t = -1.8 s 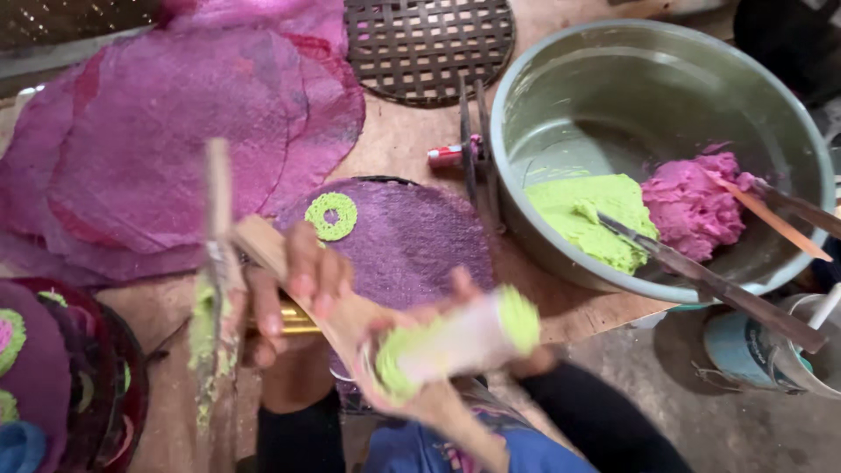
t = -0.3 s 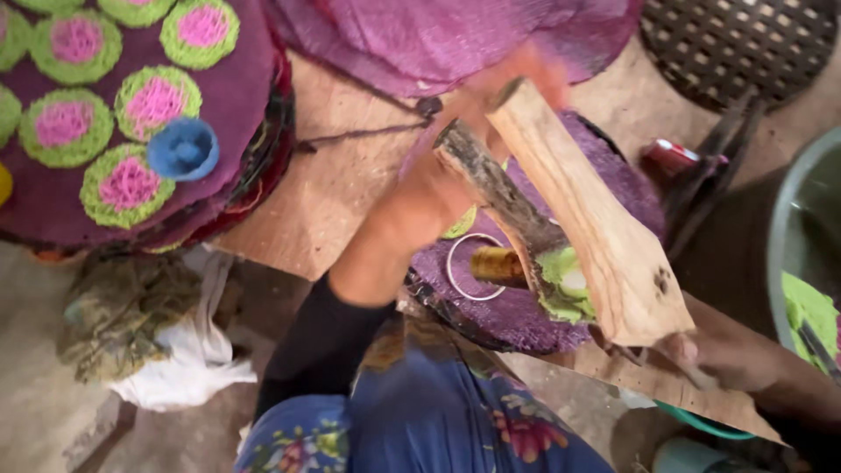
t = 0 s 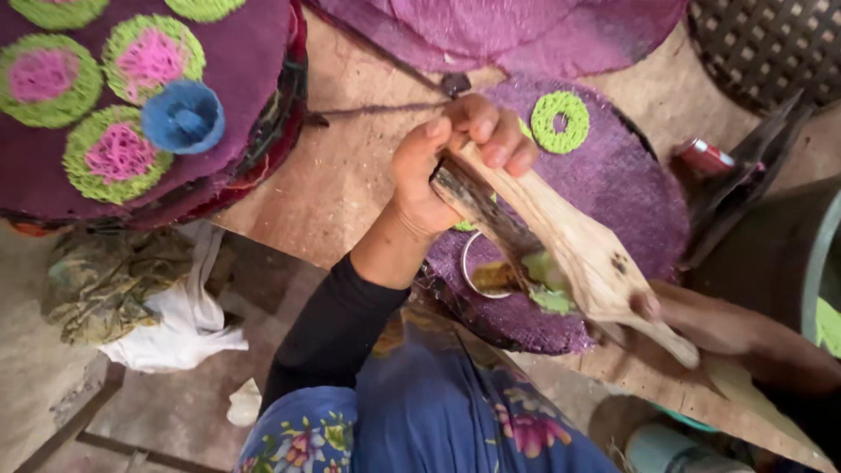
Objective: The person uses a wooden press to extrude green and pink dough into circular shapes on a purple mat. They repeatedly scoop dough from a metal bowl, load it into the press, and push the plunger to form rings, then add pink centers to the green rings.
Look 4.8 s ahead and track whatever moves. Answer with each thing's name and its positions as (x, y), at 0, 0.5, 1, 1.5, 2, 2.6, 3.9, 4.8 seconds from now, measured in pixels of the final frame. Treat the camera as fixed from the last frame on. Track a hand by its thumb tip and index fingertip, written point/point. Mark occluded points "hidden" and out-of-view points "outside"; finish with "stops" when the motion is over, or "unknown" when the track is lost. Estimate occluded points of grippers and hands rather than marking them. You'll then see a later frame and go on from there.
wooden plunger with white shaft: (585, 256) (551, 257) (567, 250) (538, 261) (593, 231) (443, 174) outside outside
wooden press body with brass barrel: (526, 263) (502, 262) (519, 252) (495, 272) (532, 253) (307, 107) (622, 335) (731, 396)
white ring mold: (491, 265) (491, 265) (491, 265) (491, 265) (491, 265) (528, 272) hidden (532, 297)
long spatula for green dough: outside outside outside outside outside outside outside (766, 363)
left hand: (437, 120)/(468, 148) (425, 130)/(434, 164) (448, 110)/(447, 152) (410, 114)/(417, 159) (592, 268)/(600, 225) (477, 213)/(453, 161) (596, 346)/(615, 326) (749, 355)/(818, 373)
right hand: (645, 296)/(600, 312) (597, 294)/(584, 314) (599, 282)/(617, 300) (571, 287)/(595, 321) (612, 322)/(603, 276) (512, 305)/(530, 238) outside (792, 398)/(816, 411)

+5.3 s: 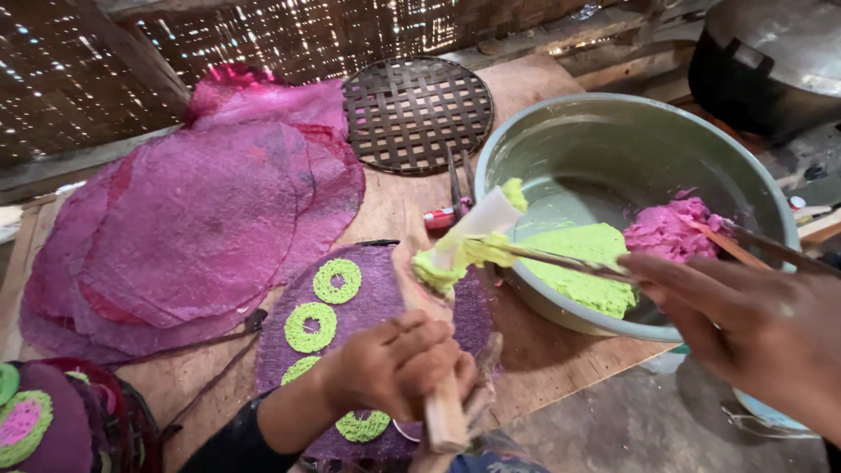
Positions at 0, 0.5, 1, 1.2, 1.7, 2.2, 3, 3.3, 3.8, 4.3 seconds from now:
wooden plunger with white shaft: (434, 276) (425, 275) (423, 301) (419, 318) (425, 331) (350, 328) (314, 362) (318, 348) (274, 385) (265, 393)
wooden press body with brass barrel: (473, 401) (444, 453) (364, 413) (298, 367) (308, 271) (200, 314) (221, 376) (228, 361) hidden hidden
long spatula for green dough: (591, 268) (538, 249) (542, 277) (555, 284) (585, 278) (647, 232) (594, 236) (611, 249) (644, 288) (622, 252)
left hand: (460, 359)/(463, 363) (449, 372)/(456, 352) (404, 359)/(395, 314) (353, 302)/(350, 287) (348, 285)/(350, 263) (255, 335)/(255, 328) (187, 376)/(195, 384) (200, 369)/(199, 364) (113, 376)/(147, 348) (127, 393)/(153, 383)
right hand: (653, 299)/(627, 252) (560, 269)/(529, 235) (604, 278)/(545, 256) (617, 282)/(557, 264) (612, 266)/(569, 267) (658, 239)/(647, 232) (562, 248)/(563, 249) (568, 257)/(564, 259) (598, 292)/(589, 287) (558, 271)/(560, 278)

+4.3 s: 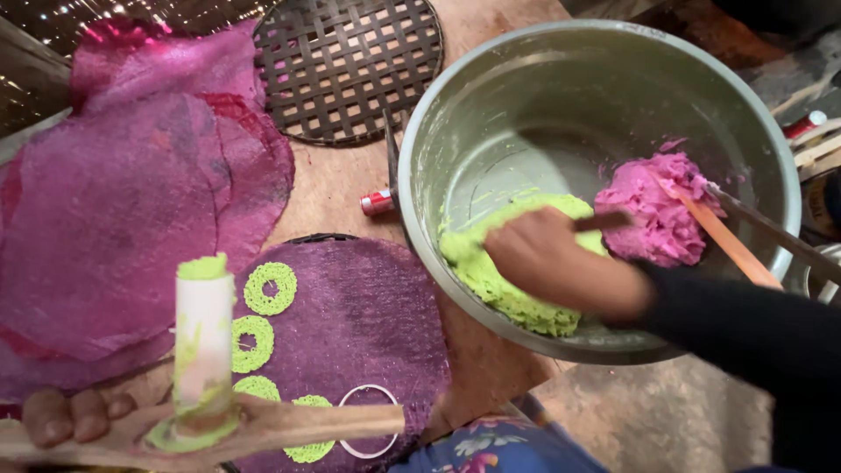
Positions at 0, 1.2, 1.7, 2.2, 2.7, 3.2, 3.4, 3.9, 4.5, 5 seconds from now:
wooden plunger with white shaft: (197, 423) (292, 277) (178, 320) (118, 294) (160, 313) (138, 308) (171, 309) (140, 304) (182, 268) outside
wooden press body with brass barrel: hidden (352, 353) (283, 386) (234, 321) (283, 364) (229, 336) (256, 336) (214, 339) (248, 302) (89, 459)
long spatula for green dough: (585, 223) (482, 396) (354, 462) outside outside (303, 455) (292, 447) (455, 353) (427, 421) (523, 391)
left hand: (28, 462)/(51, 450) (357, 295)/(312, 294) (291, 339)/(254, 357) (246, 311)/(219, 299) (296, 346)/(236, 343) (164, 343)/(172, 310) (248, 332)/(206, 328) (232, 320)/(166, 321) (250, 298)/(219, 289) outside/(157, 465)
right hand: (512, 248)/(516, 256) (528, 343)/(519, 339) (435, 360)/(430, 333) (487, 420)/(439, 385) (392, 399)/(343, 357) (423, 361)/(432, 328) (389, 355)/(396, 328) (519, 326)/(525, 302) (488, 373)/(481, 345) (385, 429)/(372, 384)

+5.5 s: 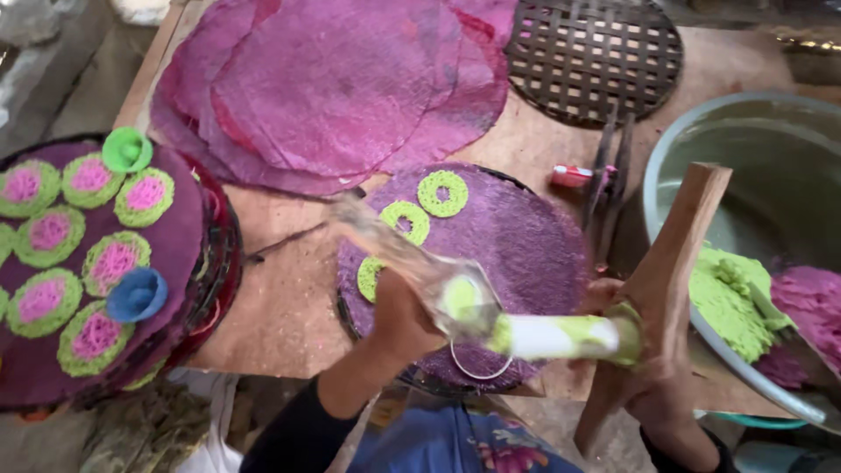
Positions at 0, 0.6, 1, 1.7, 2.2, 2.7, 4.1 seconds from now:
wooden plunger with white shaft: (637, 331) (561, 359) (552, 298) (576, 126) (646, 227) (575, 306) (475, 286)
wooden press body with brass barrel: (453, 297) (487, 365) (472, 302) (543, 124) (611, 195) (506, 280) (431, 301)
round woven tray with purple mat: (467, 269) (467, 269) (467, 269) (467, 271) (449, 254) (438, 251) (438, 251)
left hand: (474, 317)/(459, 277) (512, 389)/(504, 355) (475, 315)/(441, 267) (393, 351)/(355, 329) (331, 211)/(326, 202) (362, 187)/(349, 125) (330, 211)/(339, 207)
right hand: (639, 329)/(620, 285) (529, 429)/(582, 314) (520, 441)/(508, 343) (552, 204)/(548, 173) (576, 290)/(581, 261) (592, 418)/(567, 362) (548, 332)/(561, 333)

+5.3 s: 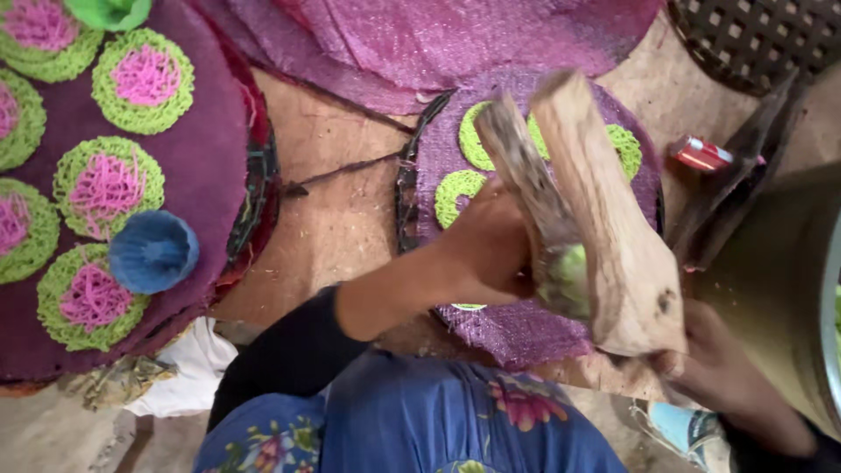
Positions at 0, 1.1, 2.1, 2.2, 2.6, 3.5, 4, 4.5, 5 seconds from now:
wooden plunger with white shaft: (628, 269) (487, 147) (669, 215) (717, 215) (648, 205) (615, 202) (563, 182) (646, 222) (481, 117)
wooden press body with brass barrel: (552, 256) (435, 199) (577, 198) (617, 207) (582, 205) (561, 205) (520, 183) (589, 214) (454, 170)
white ring mold: (468, 302) (470, 276) (507, 219) (511, 213) (526, 189) (526, 189) (526, 189) (526, 189) (525, 199)
left hand: (557, 308)/(579, 242) (495, 210)/(480, 147) (621, 225)/(628, 153) (607, 248)/(656, 177) outside/(590, 9) (527, 20)/(524, 53) outside/(472, 31) (611, 202)/(628, 156) (517, 159)/(521, 132)
right hand: (663, 361)/(636, 330) (469, 318)/(496, 240) (698, 332)/(648, 271) (704, 349)/(664, 304) (683, 277)/(658, 274) (641, 252)/(660, 296) (588, 232)/(608, 274) (667, 279)/(652, 302) (501, 232)/(542, 181)

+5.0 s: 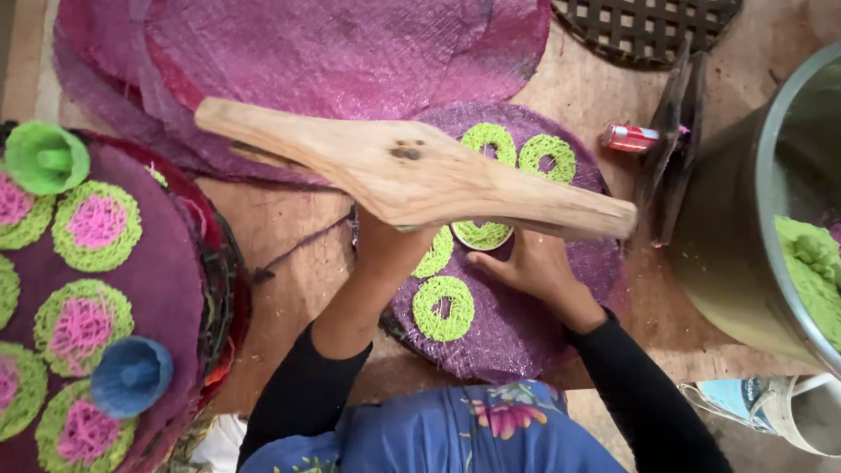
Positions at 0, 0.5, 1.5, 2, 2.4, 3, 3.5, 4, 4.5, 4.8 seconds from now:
wooden plunger with white shaft: (410, 168) (375, 174) (633, 386) (736, 433) outside (610, 214) (476, 210) (491, 216) (680, 178) (717, 155)
wooden press body with brass barrel: (401, 221) (380, 217) (532, 345) (564, 349) (674, 434) (598, 388) (523, 344) (524, 343) (675, 310) (716, 280)
white ring mold: (482, 223) (511, 245) (519, 280) stops
long spatula for green dough: hidden hidden outside outside outside outside outside (804, 230) outside outside
left hand: (454, 196)/(450, 171) (431, 206)/(416, 176) (559, 356)/(570, 315) (544, 388)/(542, 352) (690, 468)/(736, 415) (539, 349)/(573, 317) (457, 311)/(472, 280) (472, 314)/(478, 278) (655, 332)/(677, 282) (727, 257)/(747, 225)
right hand: (472, 258)/(495, 202) (497, 273)/(540, 193) (834, 196)/(740, 164) (782, 462)/(799, 437) outside outside (838, 237)/(835, 242) (757, 226)/(754, 232) outside outside

